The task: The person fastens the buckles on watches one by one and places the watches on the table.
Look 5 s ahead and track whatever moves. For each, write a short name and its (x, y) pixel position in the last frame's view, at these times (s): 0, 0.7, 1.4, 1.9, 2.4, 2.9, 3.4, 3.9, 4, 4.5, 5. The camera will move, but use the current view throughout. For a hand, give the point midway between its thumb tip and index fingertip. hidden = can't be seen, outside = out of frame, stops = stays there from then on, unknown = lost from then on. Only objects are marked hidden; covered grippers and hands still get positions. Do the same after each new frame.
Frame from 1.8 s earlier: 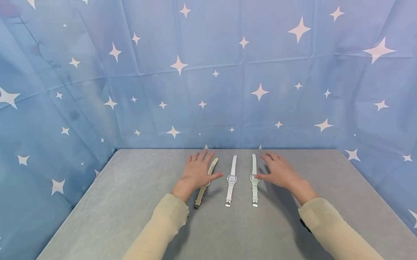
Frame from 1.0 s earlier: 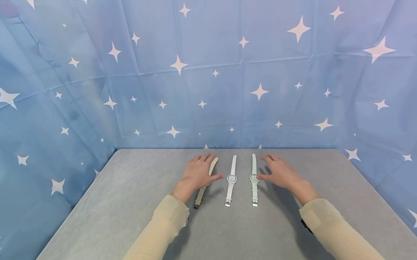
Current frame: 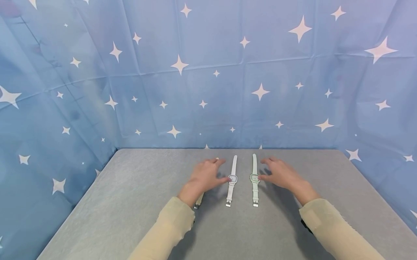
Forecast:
left hand: (234, 170) (243, 176) (245, 181) (249, 183) (256, 187) (259, 189) (258, 191) stops
right hand: (264, 169) (264, 170) (262, 168) (262, 167) (261, 167) (262, 167) (259, 165) stops

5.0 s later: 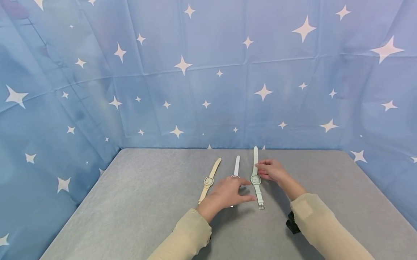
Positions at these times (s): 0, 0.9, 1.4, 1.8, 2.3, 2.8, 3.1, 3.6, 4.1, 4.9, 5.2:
mint green watch: (255, 181) (257, 182) (259, 180) (258, 177) (255, 168) (251, 167) (249, 167) (245, 169) (243, 171) stops
left hand: (259, 192) (258, 191) (258, 191) (257, 190) (257, 185) (251, 179) (251, 177) (250, 175) (242, 171) (237, 169) (236, 169)
right hand: (261, 166) (263, 166) (264, 165) (264, 161) (264, 152) (262, 151) (259, 151) (255, 154) (256, 158) (262, 159) (262, 160)

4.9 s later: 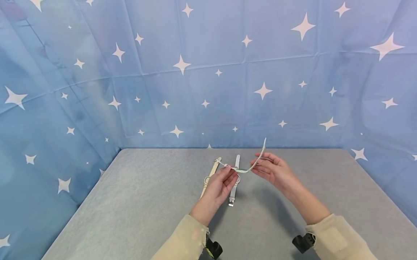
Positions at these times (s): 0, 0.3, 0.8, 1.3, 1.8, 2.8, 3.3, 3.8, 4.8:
mint green watch: (242, 171) (241, 171) (243, 169) (243, 171) (244, 172) (244, 175) (244, 177) stops
left hand: (236, 168) (236, 169) (234, 165) (228, 163) (224, 161) (228, 160) (229, 161) (232, 161) (235, 161)

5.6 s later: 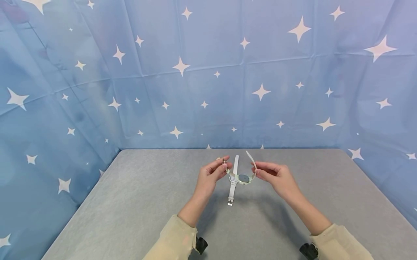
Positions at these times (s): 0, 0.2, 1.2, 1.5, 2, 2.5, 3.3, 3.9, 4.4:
left hand: (233, 162) (233, 162) (234, 163) (235, 163) (236, 164) (236, 165) (237, 166) (238, 167) (239, 169)
right hand: (259, 168) (260, 169) (257, 170) (257, 171) (256, 171) (256, 173) (255, 175) (254, 177) (253, 179)

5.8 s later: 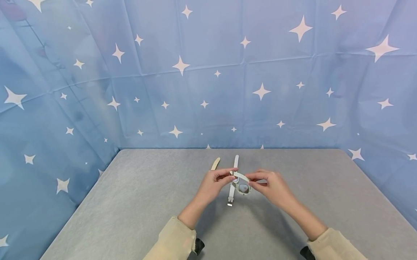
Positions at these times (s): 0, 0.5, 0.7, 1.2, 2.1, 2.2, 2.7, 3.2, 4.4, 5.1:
right hand: (252, 181) (252, 181) (252, 181) (251, 181) (243, 178) (242, 178) (243, 179) (245, 181) (248, 182) (249, 184)

